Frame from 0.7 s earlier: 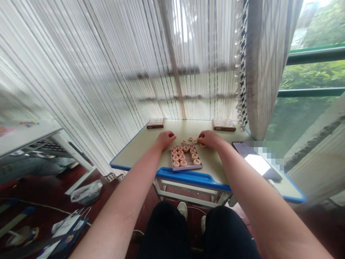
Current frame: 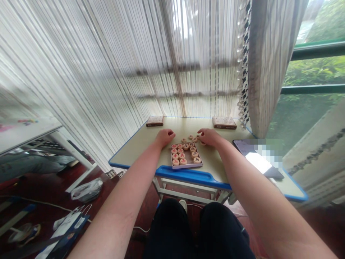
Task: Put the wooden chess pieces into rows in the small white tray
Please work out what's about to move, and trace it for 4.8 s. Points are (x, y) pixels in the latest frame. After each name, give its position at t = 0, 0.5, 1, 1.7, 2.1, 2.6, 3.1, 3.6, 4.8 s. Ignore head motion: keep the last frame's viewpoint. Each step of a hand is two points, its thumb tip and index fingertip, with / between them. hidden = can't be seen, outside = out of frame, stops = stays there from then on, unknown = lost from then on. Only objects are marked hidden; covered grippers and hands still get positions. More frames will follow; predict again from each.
round wooden chess piece: (199, 135) (203, 129) (189, 148) (188, 148) stops
right hand: (198, 137)/(198, 134) (199, 132)/(201, 131) (190, 154)/(187, 152) (189, 154)/(187, 153) (190, 152)/(186, 153) (188, 152)/(186, 152) (188, 151)/(187, 151) (186, 146)/(186, 144) (197, 141)/(195, 139)

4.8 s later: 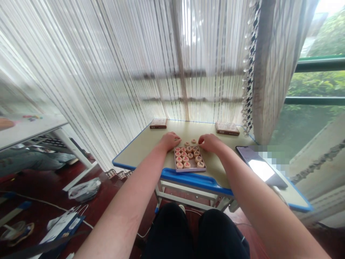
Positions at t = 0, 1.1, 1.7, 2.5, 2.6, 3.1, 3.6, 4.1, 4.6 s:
round wooden chess piece: (200, 144) (191, 150) (191, 150) (189, 148) stops
left hand: (181, 140)/(180, 139) (182, 140)/(180, 139) (182, 140)/(180, 139) (184, 140)/(189, 141) (185, 141)/(189, 142) (188, 139)/(189, 140) stops
right hand: (200, 144)/(199, 143) (191, 155)/(189, 151) (192, 156)/(189, 153) (206, 149)/(205, 147) (205, 150)/(204, 147) (205, 148)/(203, 144) stops

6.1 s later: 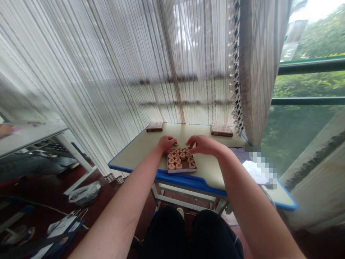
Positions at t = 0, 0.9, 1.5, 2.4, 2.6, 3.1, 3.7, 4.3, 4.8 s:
round wooden chess piece: (176, 144) (175, 143) (176, 144) (180, 140) (183, 141) (186, 156) (186, 163) (185, 165) (185, 166)
left hand: (176, 140)/(176, 142) (176, 140)/(176, 143) (177, 142)/(177, 143) (179, 140)/(180, 137) (180, 141)/(182, 139) (170, 131)/(172, 133) stops
right hand: (192, 152)/(189, 146) (187, 167)/(183, 166) (187, 165)/(183, 163) (183, 145)/(182, 141) (180, 144)/(180, 140) (184, 163)/(184, 158) (185, 169)/(186, 164) (185, 166)/(187, 163) (199, 145)/(198, 141)

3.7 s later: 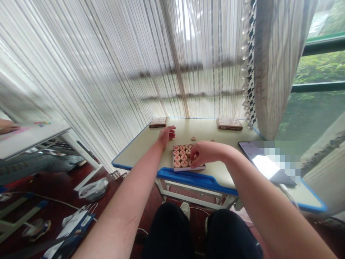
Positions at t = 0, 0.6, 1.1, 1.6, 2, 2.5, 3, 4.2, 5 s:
round wooden chess piece: (212, 141) (209, 140) (207, 140) (204, 141) (204, 141) (196, 144) (191, 153) (190, 155) (190, 156)
left hand: (173, 126)/(175, 128) (174, 126)/(176, 130) (173, 125)/(176, 130) (173, 126)/(176, 131) (179, 130)/(180, 132) (180, 133)/(180, 134) (180, 132)/(180, 135) stops
right hand: (193, 167)/(193, 161) (192, 163)/(195, 160) (206, 140)/(205, 136) (205, 144)/(202, 139) (202, 142)/(204, 141) (192, 149)/(195, 145) (186, 159)/(195, 156) (189, 158)/(194, 156) (190, 157)/(193, 156)

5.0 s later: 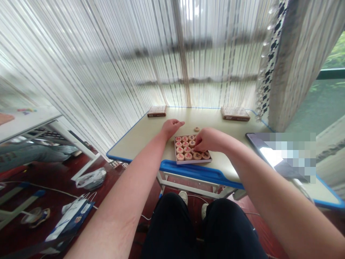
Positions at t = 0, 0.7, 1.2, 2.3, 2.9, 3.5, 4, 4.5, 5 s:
round wooden chess piece: (197, 129) (197, 129) (197, 129) (197, 129) (197, 129) (197, 129) (197, 129) (202, 129) (202, 115)
right hand: (195, 149)/(198, 148) (195, 150)/(199, 148) (191, 150)/(198, 144) (197, 149)/(197, 149) (196, 147)/(198, 148) (193, 145)/(193, 142) (204, 126)/(201, 122) (201, 130)/(204, 130) (204, 116)/(198, 115)

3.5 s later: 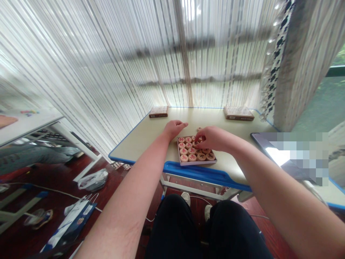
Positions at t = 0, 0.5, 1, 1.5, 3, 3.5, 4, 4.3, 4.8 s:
round wooden chess piece: (199, 129) (199, 129) (205, 129) (206, 115) (204, 144) stops
right hand: (196, 146)/(196, 143) (207, 126)/(204, 122) (204, 130)/(207, 130) (208, 116)/(201, 115) (204, 150)/(199, 147) (202, 150)/(200, 149) stops

